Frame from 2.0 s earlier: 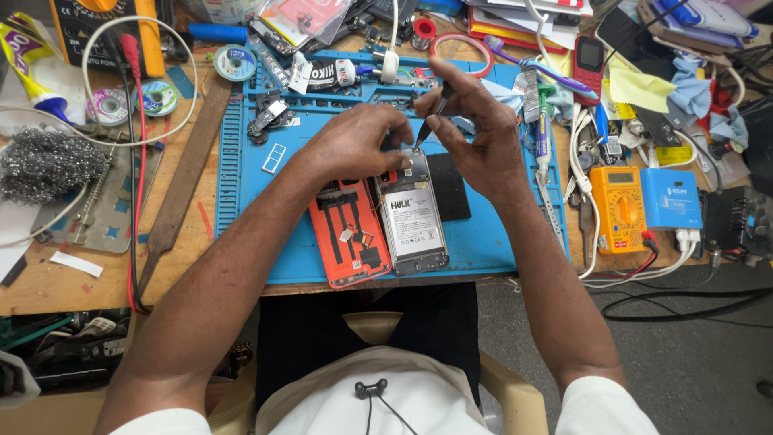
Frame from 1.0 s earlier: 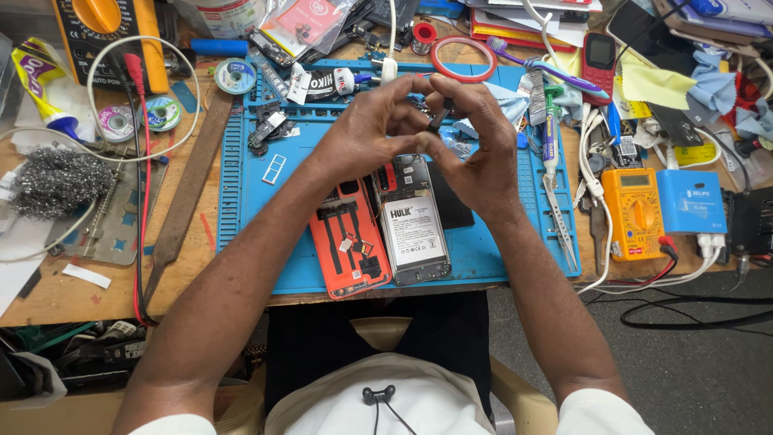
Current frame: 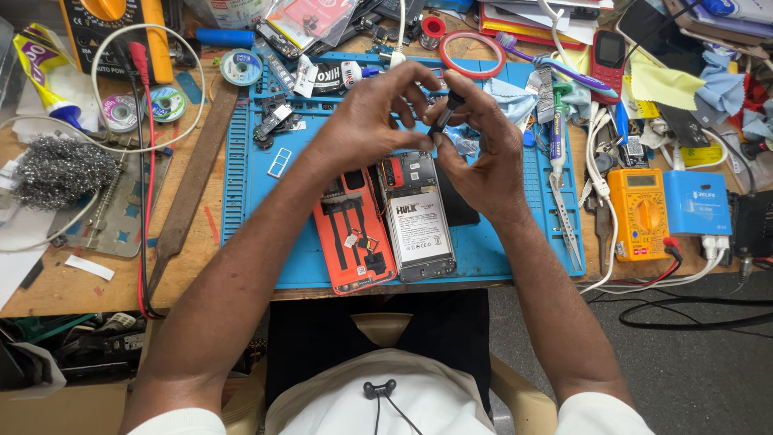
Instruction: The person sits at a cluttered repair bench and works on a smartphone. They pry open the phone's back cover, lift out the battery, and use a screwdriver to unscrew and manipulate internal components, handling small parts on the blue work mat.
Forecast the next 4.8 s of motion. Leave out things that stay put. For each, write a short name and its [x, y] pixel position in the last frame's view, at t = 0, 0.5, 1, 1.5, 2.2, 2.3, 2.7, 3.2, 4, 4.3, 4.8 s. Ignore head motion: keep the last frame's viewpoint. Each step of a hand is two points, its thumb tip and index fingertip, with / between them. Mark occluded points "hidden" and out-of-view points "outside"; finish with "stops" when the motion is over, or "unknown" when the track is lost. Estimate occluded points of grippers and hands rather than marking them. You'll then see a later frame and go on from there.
black precision screwdriver: [442, 117] [459, 112] [434, 123] [423, 123] [421, 117] [416, 121] [416, 128] [415, 130] [413, 120] [412, 125] [411, 119]
left hand: [426, 148]/[431, 89] [402, 112]/[415, 102] [378, 150]/[386, 144] [381, 157]/[389, 153] [385, 157]/[394, 155] [391, 155]/[398, 149] [390, 146]/[421, 94] [413, 147]/[425, 86] [413, 154]/[438, 97] [412, 163]/[430, 99] [409, 157]/[412, 98]
right hand: [434, 137]/[449, 77] [438, 133]/[489, 62] [418, 140]/[452, 77] [407, 141]/[436, 75] [399, 137]/[427, 71] [399, 141]/[415, 85] [413, 146]/[423, 84] [396, 156]/[417, 93] [406, 148]/[418, 84] [415, 145]/[420, 84] [398, 152]/[425, 76]

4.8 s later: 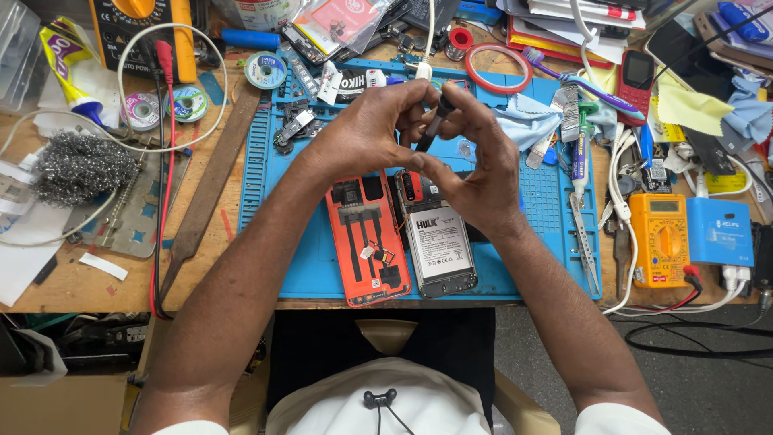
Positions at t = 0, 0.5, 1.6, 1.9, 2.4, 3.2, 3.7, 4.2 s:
black precision screwdriver: [432, 129] [454, 128] [441, 138] [446, 135] [446, 135] [444, 133] [438, 134] [452, 128]
left hand: [427, 168]/[435, 108] [414, 169]/[422, 148] [423, 167]/[443, 120] [433, 174]/[439, 108] [442, 159]/[462, 101] [440, 170]/[461, 116] [440, 174]/[447, 116] [424, 175]/[444, 108]
right hand: [417, 162]/[451, 89] [444, 141]/[473, 82] [433, 160]/[449, 104] [438, 143]/[456, 97] [435, 149]/[452, 100] [443, 149]/[454, 100] [430, 153]/[450, 94] [439, 145]/[475, 79]

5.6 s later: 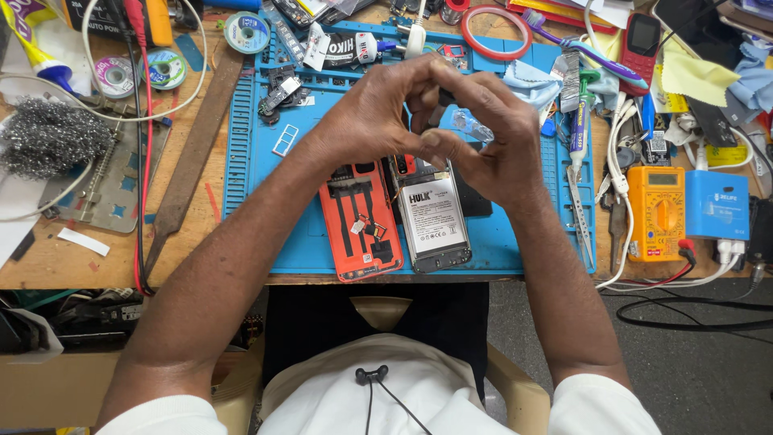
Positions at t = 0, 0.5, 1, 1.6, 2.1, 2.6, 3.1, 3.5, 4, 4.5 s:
black precision screwdriver: [436, 116] [441, 112] [441, 119] [438, 113] [438, 113] [451, 105] [448, 115] [427, 120] [420, 125] [411, 125]
left hand: [437, 160]/[444, 92] [436, 140]/[460, 55] [430, 157]/[462, 63] [434, 159]/[468, 82] [427, 156]/[445, 80] [396, 154]/[401, 135] [361, 186]/[367, 181] [388, 150]/[391, 122] [410, 158]/[415, 107] [398, 152]/[407, 99]
right hand: [423, 139]/[442, 68] [434, 128]/[448, 76] [439, 128]/[441, 78] [434, 129]/[440, 72] [429, 131]/[438, 65] [437, 118]/[488, 44] [435, 126]/[485, 57] [417, 133]/[437, 67] [403, 142]/[422, 85] [397, 142]/[402, 75]

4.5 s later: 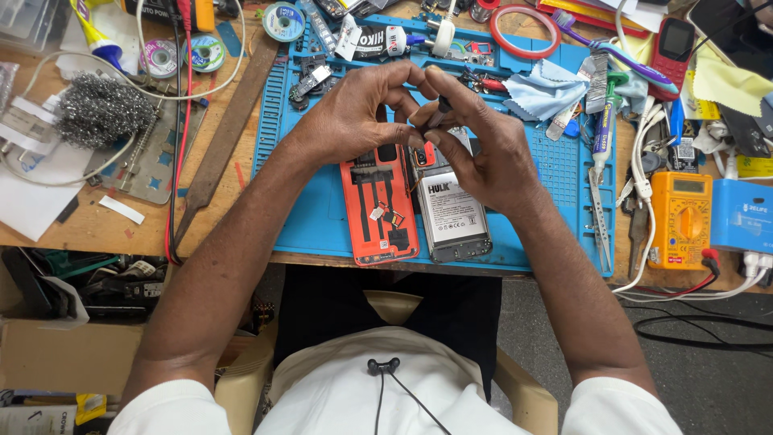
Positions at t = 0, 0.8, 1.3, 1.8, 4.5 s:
left hand: [420, 146]/[432, 94] [428, 141]/[445, 68] [423, 133]/[439, 54] [428, 152]/[442, 61] [479, 117]/[494, 74]
right hand: [421, 134]/[431, 67] [418, 126]/[432, 74] [427, 124]/[444, 60] [424, 134]/[444, 73] [371, 128]/[383, 77]

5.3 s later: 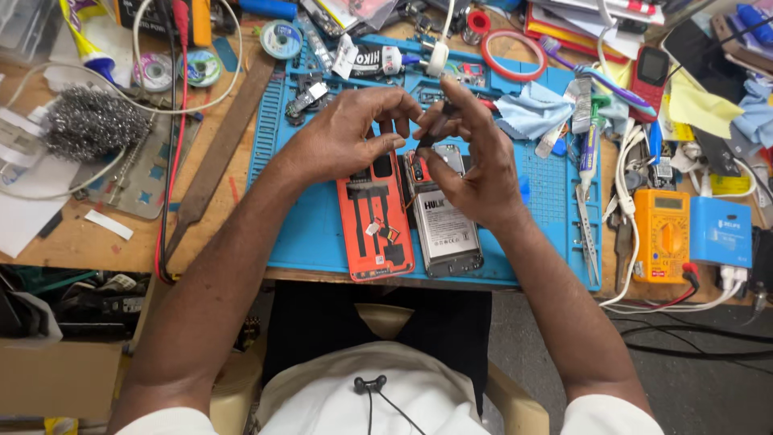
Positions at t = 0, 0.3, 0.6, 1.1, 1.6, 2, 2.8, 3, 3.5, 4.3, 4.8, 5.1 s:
black precision screwdriver: [434, 130] [442, 124] [451, 122] [440, 122] [427, 123] [425, 122] [427, 113] [423, 116] [422, 119] [422, 116] [420, 115] [413, 112]
left hand: [399, 145]/[412, 119] [405, 148]/[412, 127] [401, 167]/[404, 146] [403, 143]/[414, 121] [403, 147]/[422, 97] [413, 148]/[426, 77] [423, 158]/[435, 71] [423, 144]/[424, 72] [416, 144]/[424, 64] [417, 151]/[425, 63] [425, 146]/[422, 55] [424, 155]/[429, 56]
right hand: [421, 156]/[446, 83] [426, 153]/[471, 72] [429, 146]/[484, 71] [421, 144]/[457, 76] [411, 141]/[433, 81] [415, 138]/[425, 85] [414, 131]/[428, 67] [406, 144]/[427, 80] [407, 138]/[420, 77] [411, 141]/[427, 78] [403, 142]/[426, 72] [412, 125]/[407, 66]

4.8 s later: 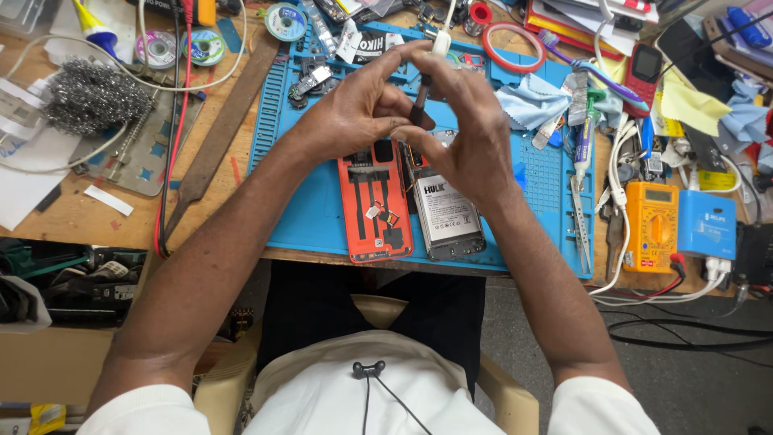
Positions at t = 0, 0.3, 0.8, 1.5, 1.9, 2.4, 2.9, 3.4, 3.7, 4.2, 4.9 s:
black precision screwdriver: [420, 101] [413, 99] [417, 101] [423, 99] [421, 100] [422, 103] [431, 104] [441, 95] [446, 91] [485, 69] [455, 86]
left hand: [425, 133]/[424, 43] [423, 143]/[431, 44] [430, 136]/[425, 58] [418, 130]/[423, 52] [420, 129]/[426, 48] [424, 140]/[426, 58] [424, 138]/[437, 62] [400, 132]/[411, 107] [401, 143]/[401, 133] [402, 146]/[396, 143] [376, 185]/[372, 176]
right hand: [403, 128]/[429, 57] [413, 112]/[409, 51] [414, 119]/[422, 63] [412, 123]/[427, 66] [409, 122]/[425, 60] [422, 117]/[432, 57] [422, 122]/[437, 57] [431, 114]/[469, 40] [435, 111]/[473, 43] [469, 84]/[525, 25] [443, 102]/[481, 46]

